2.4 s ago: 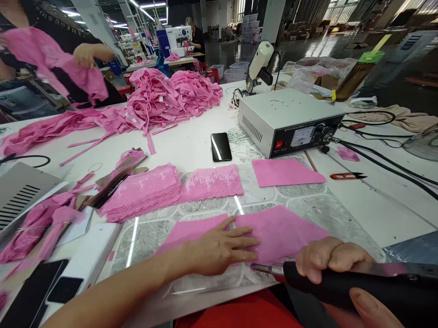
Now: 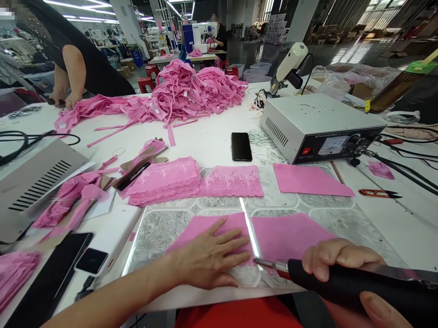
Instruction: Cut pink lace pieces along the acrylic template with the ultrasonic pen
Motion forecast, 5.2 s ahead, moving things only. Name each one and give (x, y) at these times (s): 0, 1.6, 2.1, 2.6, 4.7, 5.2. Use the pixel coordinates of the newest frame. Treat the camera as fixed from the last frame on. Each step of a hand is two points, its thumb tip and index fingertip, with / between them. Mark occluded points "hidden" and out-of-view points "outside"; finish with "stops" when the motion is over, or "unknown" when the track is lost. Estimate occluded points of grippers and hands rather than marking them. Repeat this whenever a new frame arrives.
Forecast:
black ultrasonic pen: (359, 286) (210, 257) (176, 271) hidden (173, 272) (242, 211)
left hand: (238, 290)/(250, 256) (155, 265)/(178, 258) (162, 269)/(170, 268) (162, 270)/(169, 274) (148, 269)/(168, 270) (180, 260)/(195, 247)
right hand: (365, 288)/(347, 270) (214, 256)/(211, 238) (177, 275)/(177, 252) unknown

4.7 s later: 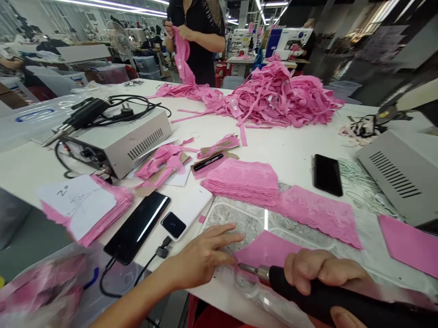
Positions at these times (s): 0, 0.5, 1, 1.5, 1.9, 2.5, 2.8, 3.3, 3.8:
black ultrasonic pen: (342, 305) outside outside outside outside outside outside (402, 257) (398, 259)
left hand: (216, 253)/(236, 266) (250, 263)/(270, 259) (281, 284)/(299, 269) (281, 281)/(298, 268) (280, 282)/(299, 268) (269, 290)/(287, 269) (244, 281)/(255, 263) (242, 288)/(250, 269) (239, 287)/(249, 271)
right hand: (355, 299)/(340, 279) (394, 251)/(393, 237) outside outside outside outside (414, 259)/(407, 243) (357, 238)/(353, 228) (359, 240)/(357, 230)

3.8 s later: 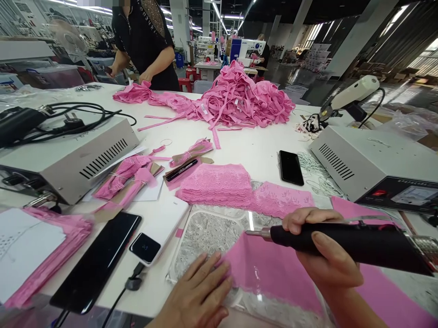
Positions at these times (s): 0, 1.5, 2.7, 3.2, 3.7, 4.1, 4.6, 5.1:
black ultrasonic pen: (342, 243) (307, 270) hidden outside outside outside (424, 257) (391, 248)
left hand: (224, 302)/(232, 281) (214, 312)/(227, 292) unknown
right hand: (314, 231)/(312, 222) (289, 261)/(283, 250) unknown

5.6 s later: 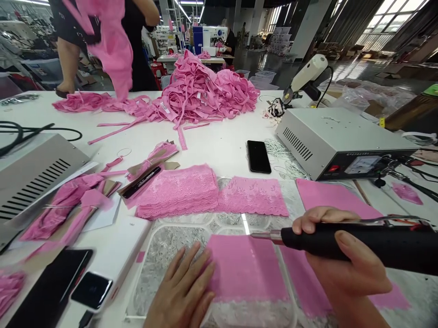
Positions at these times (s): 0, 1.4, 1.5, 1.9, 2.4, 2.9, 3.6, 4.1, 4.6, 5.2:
black ultrasonic pen: (356, 242) (425, 266) (423, 264) outside outside outside outside outside outside outside
right hand: (335, 228)/(328, 223) (384, 249)/(373, 242) (388, 251)/(377, 243) (423, 284)/(398, 269) (426, 278)/(406, 267) (422, 239)/(403, 230) (415, 232)/(398, 223) (411, 233)/(394, 224) (413, 234)/(397, 227) (429, 259)/(414, 250)

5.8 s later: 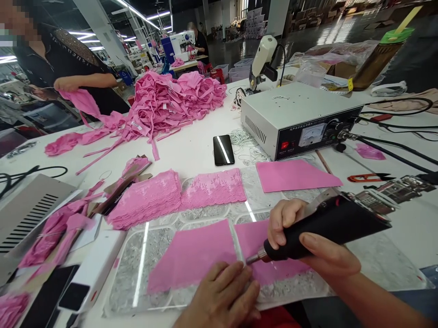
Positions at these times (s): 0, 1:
black ultrasonic pen: (325, 228) (344, 216)
left hand: (264, 311)/(258, 285) (242, 262)/(247, 241)
right hand: (303, 235)/(291, 229) (319, 208)/(313, 203)

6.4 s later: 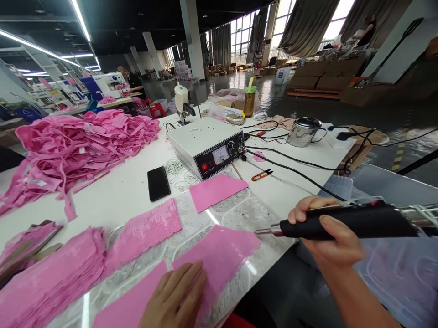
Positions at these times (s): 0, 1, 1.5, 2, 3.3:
black ultrasonic pen: (346, 223) (354, 214) (322, 214) (322, 214) hidden
pink lace fabric piece: (219, 258) (219, 258) (204, 285) outside outside
left hand: (204, 310)/(206, 274) (228, 261)/(237, 263) (250, 243)/(249, 244) outside outside
right hand: (320, 216)/(316, 210) (327, 202)/(326, 199) unknown

